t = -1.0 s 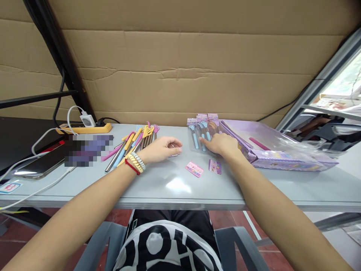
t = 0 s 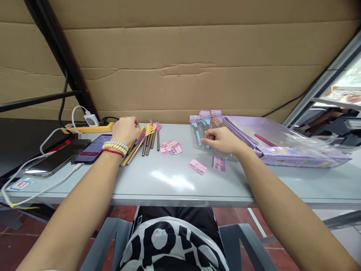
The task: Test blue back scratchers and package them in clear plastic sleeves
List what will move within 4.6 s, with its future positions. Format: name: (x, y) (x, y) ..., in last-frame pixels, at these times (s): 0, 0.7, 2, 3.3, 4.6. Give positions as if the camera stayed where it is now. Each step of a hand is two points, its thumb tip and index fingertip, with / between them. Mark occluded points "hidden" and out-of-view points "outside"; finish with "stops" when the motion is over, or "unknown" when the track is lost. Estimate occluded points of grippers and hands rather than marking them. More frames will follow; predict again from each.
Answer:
purple label card: (219, 163) (219, 163) (219, 165) (204, 159) (211, 163)
left hand: (137, 126)/(138, 126) (145, 139)/(141, 138) (146, 133)/(138, 135) (172, 149)/(175, 148) (173, 151)/(176, 153)
right hand: (202, 140)/(208, 143) (200, 145)/(205, 148) (212, 163)/(220, 161) (206, 166)/(203, 151) (203, 164)/(206, 159)

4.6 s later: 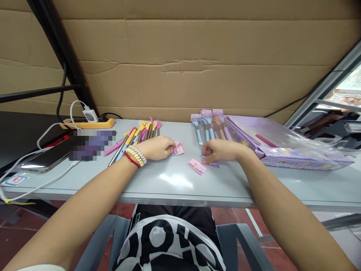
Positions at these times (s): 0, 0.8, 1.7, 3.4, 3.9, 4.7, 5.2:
left hand: (174, 149)/(176, 151) (172, 145)/(171, 145) (133, 134)/(129, 133) (134, 132)/(138, 131) (135, 134)/(136, 131) (140, 131)/(135, 132) (140, 129)/(135, 134)

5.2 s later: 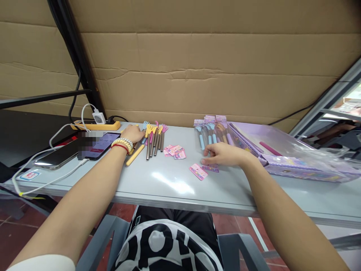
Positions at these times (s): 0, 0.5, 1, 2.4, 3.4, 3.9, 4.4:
blue telescopic back scratcher: (142, 132) (141, 127) (178, 132) (177, 147) (177, 138) (186, 126) (189, 117)
left hand: (144, 132)/(140, 137) (144, 125)/(140, 131) (174, 135)/(172, 139) (189, 152)/(183, 151) (165, 133)/(163, 139) (140, 120)/(140, 125) (114, 104)/(109, 117)
right hand: (202, 162)/(207, 160) (203, 162)/(208, 160) (201, 145)/(205, 144) (191, 154)/(190, 155) (199, 148)/(197, 148) (239, 134)/(239, 133) (283, 119)/(288, 120)

